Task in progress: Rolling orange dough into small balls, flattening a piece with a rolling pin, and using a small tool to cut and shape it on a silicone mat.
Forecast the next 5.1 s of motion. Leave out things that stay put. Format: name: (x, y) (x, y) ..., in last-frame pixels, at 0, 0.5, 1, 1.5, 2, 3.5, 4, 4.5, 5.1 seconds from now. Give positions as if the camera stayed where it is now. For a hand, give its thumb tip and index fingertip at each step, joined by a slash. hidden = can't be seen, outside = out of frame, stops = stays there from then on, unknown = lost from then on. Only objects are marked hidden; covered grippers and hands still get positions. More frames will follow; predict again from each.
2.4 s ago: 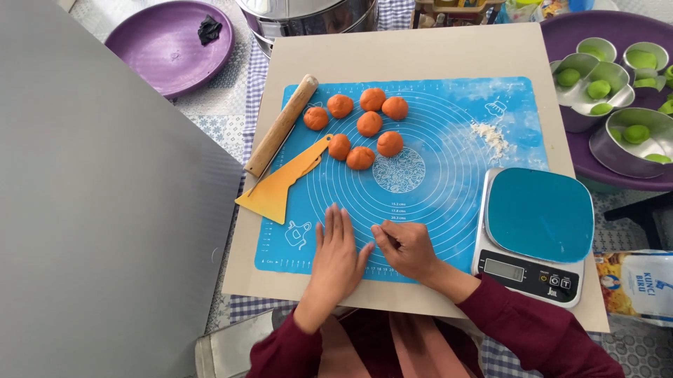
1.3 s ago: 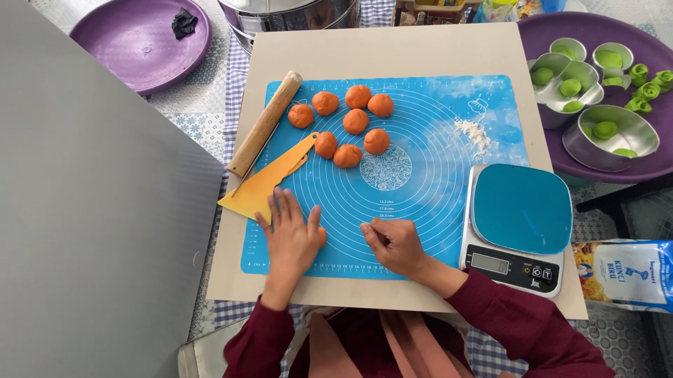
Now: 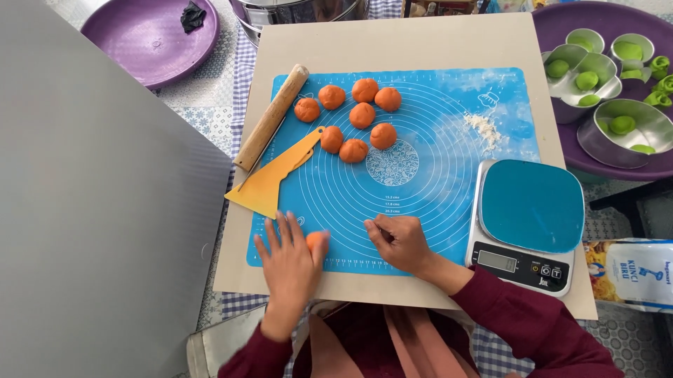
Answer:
orange dough ball: (314, 244) (341, 259) (332, 254) (324, 248) (315, 242) hidden (316, 244) (339, 258) (331, 253)
left hand: (324, 236)/(291, 215) (364, 288)/(351, 244) (374, 245)/(367, 215) (347, 203)/(320, 179) (325, 245)/(296, 217) (339, 204)/(314, 182) (309, 238)/(284, 219) (325, 285)/(341, 239) (363, 247)/(370, 217)

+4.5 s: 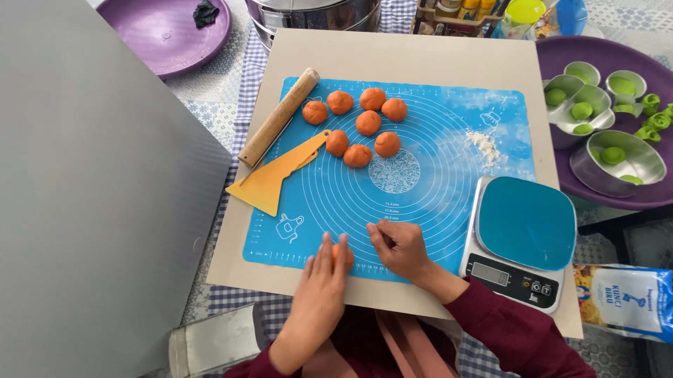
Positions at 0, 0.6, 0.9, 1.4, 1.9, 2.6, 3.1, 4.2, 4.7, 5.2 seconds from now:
orange dough ball: (341, 257) (333, 252) (329, 250) hidden hidden (350, 241) (419, 123) (415, 131) stops
orange dough piece: (357, 156) (357, 156) (357, 156) (357, 156) (357, 156) (357, 156) (357, 156) (356, 185) (354, 227) (351, 218)
left hand: (323, 284)/(344, 239) (365, 249)/(374, 220) (333, 271)/(319, 233) (352, 278)/(364, 241) (365, 249)/(360, 220) (316, 232)/(317, 218) (316, 237)/(316, 224) (317, 236)/(318, 224) (319, 236)/(319, 225) (278, 161)/(276, 157)
right hand: (370, 228)/(382, 246) (373, 228)/(384, 246) (373, 227)/(380, 244) (373, 227)/(384, 244) (370, 228)/(374, 239) (347, 256)/(336, 239) (415, 131)/(419, 103) (344, 192)/(353, 175) (355, 240)/(343, 212) (327, 222)/(326, 194)

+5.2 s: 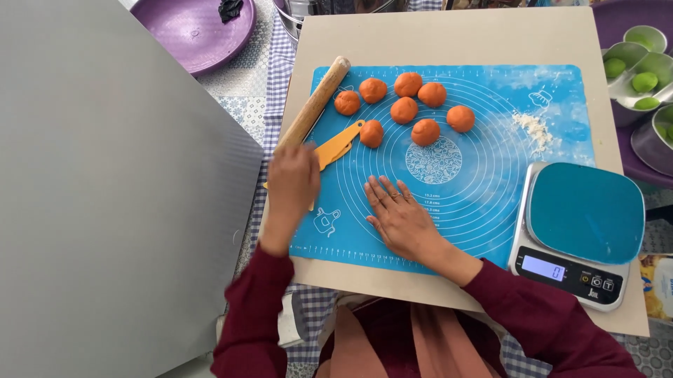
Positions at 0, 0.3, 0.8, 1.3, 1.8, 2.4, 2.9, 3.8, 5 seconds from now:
orange dough piece: (391, 212) (395, 216) (404, 226) stops
wooden rolling pin: (313, 109) (315, 106) (337, 88) (423, 217) (416, 217) (416, 218) (414, 217) (412, 220) (400, 229)
thin metal stick: (308, 134) (308, 134) (308, 134) (308, 134) (293, 128) (320, 122) (315, 134) stops
left hand: (315, 156)/(313, 152) (316, 129)/(301, 112) (324, 123)/(316, 97) (403, 228)/(405, 206) (289, 138)/(286, 138) (320, 125)/(318, 125) (402, 182)/(401, 151) (400, 207)/(382, 175) (379, 256)/(379, 233)
right hand: (367, 216)/(364, 187) (363, 219)/(358, 186) (449, 170)/(453, 120) (414, 171)/(416, 143) (404, 184)/(410, 159) (403, 185)/(409, 162) (410, 178)/(416, 152) (403, 190)/(403, 161) (415, 228)/(418, 182)

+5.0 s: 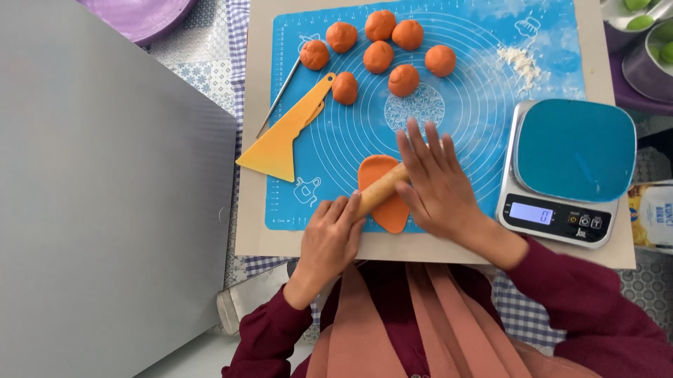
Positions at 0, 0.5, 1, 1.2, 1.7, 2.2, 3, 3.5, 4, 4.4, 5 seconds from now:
wooden rolling pin: (381, 189) (363, 175) (338, 156) (356, 165) (374, 188) (393, 215) (384, 175) (386, 179) (374, 190) (366, 197) (347, 223)
left hand: (363, 219)/(360, 195) (368, 179)/(341, 147) (315, 143)/(290, 115) (344, 168)/(317, 138) (348, 218)/(361, 179) (368, 227)/(374, 210) (377, 158)/(383, 135) (416, 128)/(414, 90) (396, 156)/(395, 115) (389, 168)/(386, 125) (346, 227)/(347, 185)
right hand: (396, 186)/(396, 135) (343, 126)/(344, 80) (290, 92)/(284, 42) (316, 102)/(313, 59) (381, 163)/(383, 122) (420, 232)/(419, 193) (391, 170)/(394, 140) (385, 172)/(386, 146) (366, 207)/(359, 172) (361, 216)/(349, 184) (369, 245)/(333, 224)

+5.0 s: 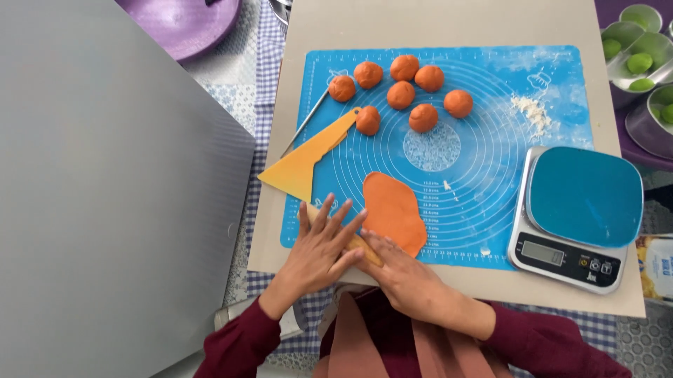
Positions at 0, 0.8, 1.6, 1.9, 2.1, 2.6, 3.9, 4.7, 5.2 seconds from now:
wooden rolling pin: (362, 249) (402, 210) (402, 216) (403, 215) (407, 210) (413, 201) (412, 185) (415, 203) (437, 217)
left hand: (361, 253)/(365, 212) (382, 203)/(406, 199) (424, 184)/(438, 155) (431, 176)/(446, 146) (435, 173)/(447, 142) (454, 160)/(458, 124) (406, 157)/(409, 137) (412, 214)/(397, 182) (424, 263)/(445, 218)
right hand: (380, 273)/(347, 249) (420, 240)/(403, 208) (393, 236)/(409, 203) (398, 230)/(416, 194) (399, 228)/(419, 189) (410, 215)/(432, 177) (418, 195)/(417, 175) (384, 170)/(373, 139) (428, 196)/(417, 165)

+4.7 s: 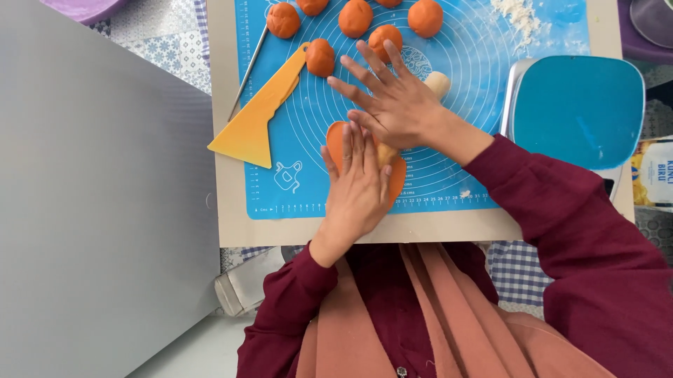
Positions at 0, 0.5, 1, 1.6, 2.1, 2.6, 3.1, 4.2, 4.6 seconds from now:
wooden rolling pin: (388, 150) (415, 162) (387, 157) (347, 163) (367, 175) (389, 182) (379, 155) (407, 179) (408, 186)
left hand: (386, 163)/(366, 128) (405, 213)/(423, 163) (368, 202)/(380, 152) (350, 171)/(328, 148) (358, 196)/(364, 161) (387, 204)/(402, 192) (379, 189)/(384, 142) (427, 199)/(420, 163) (408, 193)/(417, 161)
right hand: (347, 117)/(328, 79) (402, 140)/(387, 103) (391, 147)/(379, 99) (297, 129)/(285, 99) (340, 142)/(324, 107) (413, 111)/(439, 48) (461, 86)/(476, 59) (381, 134)/(367, 93) (410, 143)/(394, 97)

